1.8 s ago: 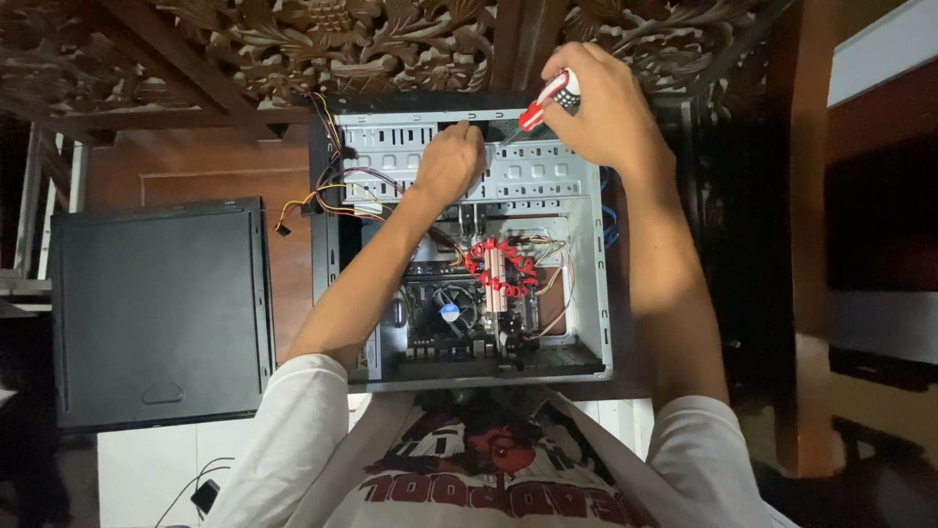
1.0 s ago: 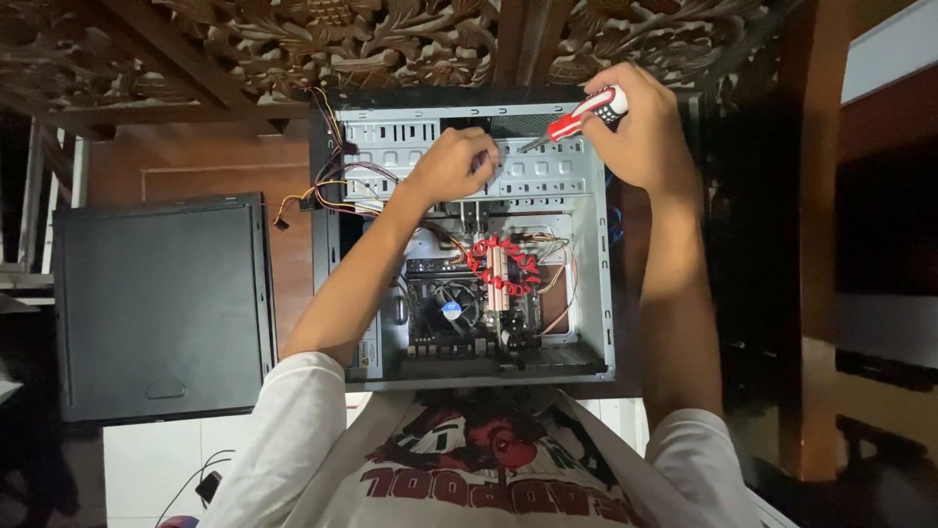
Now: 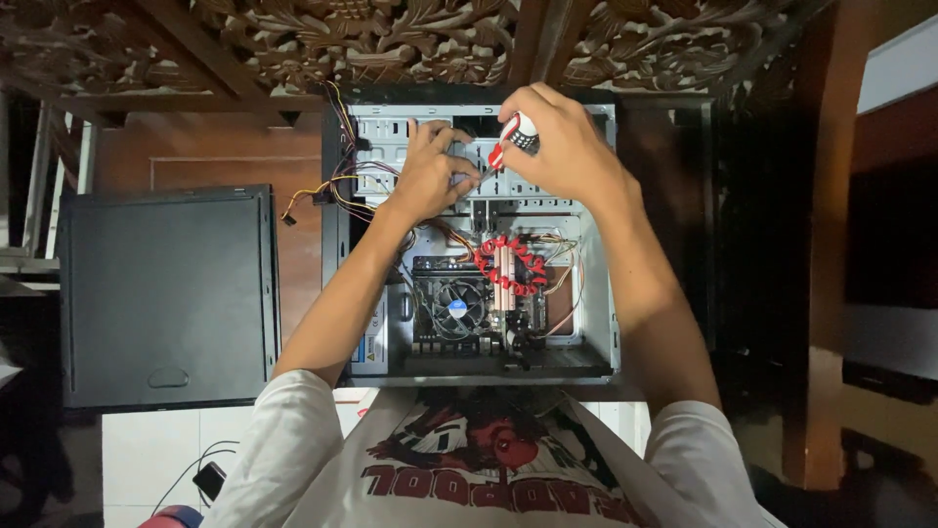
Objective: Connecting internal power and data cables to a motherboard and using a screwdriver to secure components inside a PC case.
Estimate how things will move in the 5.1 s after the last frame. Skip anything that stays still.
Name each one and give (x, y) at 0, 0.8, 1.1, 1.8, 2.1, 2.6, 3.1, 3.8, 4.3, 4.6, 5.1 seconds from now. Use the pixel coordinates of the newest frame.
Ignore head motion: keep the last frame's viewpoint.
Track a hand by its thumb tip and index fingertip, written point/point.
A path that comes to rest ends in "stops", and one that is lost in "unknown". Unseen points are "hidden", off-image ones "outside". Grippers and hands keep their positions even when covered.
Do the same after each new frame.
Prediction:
red and white screwdriver: (501, 151) (489, 156) (482, 167) (481, 169) (481, 170) (478, 169) (478, 170) (477, 173) (484, 148) (483, 151) (490, 150)
left hand: (469, 186)/(473, 179) (472, 186)/(479, 170) (477, 183)/(477, 173) (489, 188)/(476, 176) (487, 189)/(480, 177) (484, 188)/(479, 176) (485, 189)/(469, 183) (481, 189)/(472, 182) (477, 186)/(475, 168) (479, 186)/(477, 167) (461, 194)/(476, 163)
right hand: (509, 147)/(508, 119) (496, 152)/(483, 136) (461, 139)/(485, 141) (480, 150)/(475, 127) (461, 142)/(487, 119) (463, 141)/(480, 144) (478, 145)/(475, 131) (476, 148)/(477, 137) (479, 151)/(473, 121) (482, 148)/(474, 121) (489, 144)/(488, 106)

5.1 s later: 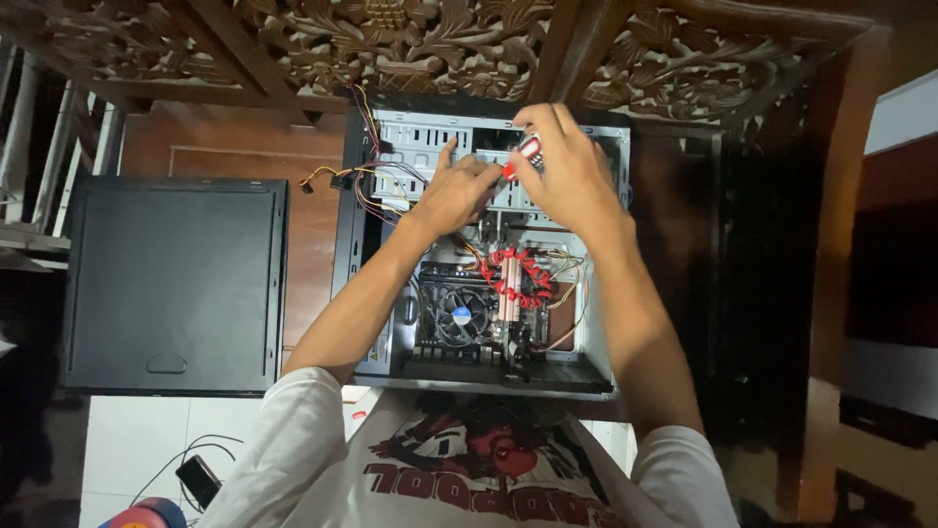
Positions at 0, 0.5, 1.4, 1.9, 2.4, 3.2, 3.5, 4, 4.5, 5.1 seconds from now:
red and white screwdriver: (516, 164) (616, 155) (616, 169) (620, 168) (619, 165) (420, 141) (410, 144) (417, 152) (430, 158) (421, 157)
left hand: (478, 204)/(495, 176) (502, 183)/(512, 167) (499, 151)/(506, 143) (463, 166)/(468, 158) (419, 138)/(426, 129) (425, 152)/(420, 125) (410, 159)/(409, 134) (423, 165)/(416, 135) (430, 166)/(435, 140) (493, 198)/(491, 185)
right hand: (515, 158)/(518, 123) (659, 146)/(679, 141) (657, 170)/(671, 171) (660, 173)/(669, 175) (665, 172)/(668, 176) (520, 208)/(519, 207) (536, 205)/(534, 206) (531, 215)/(533, 213) (505, 234)/(513, 233) (505, 229)/(514, 241)

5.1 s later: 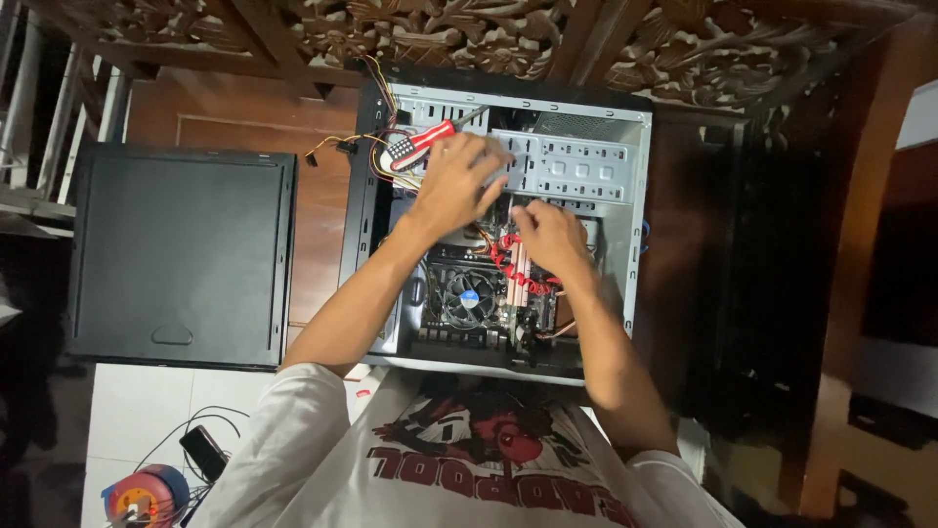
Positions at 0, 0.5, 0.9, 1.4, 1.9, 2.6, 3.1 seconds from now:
left hand: (508, 179)/(507, 165) (504, 216)/(486, 205) (507, 219)/(518, 180) (508, 219)/(496, 211) (500, 220)/(490, 212) (507, 217)/(503, 207) (507, 220)/(492, 208)
right hand: (518, 212)/(526, 225) (525, 231)/(524, 228) (509, 228)/(525, 248) (509, 224)/(520, 235) (509, 230)/(518, 236) (504, 237)/(515, 232) (492, 233)/(503, 238)

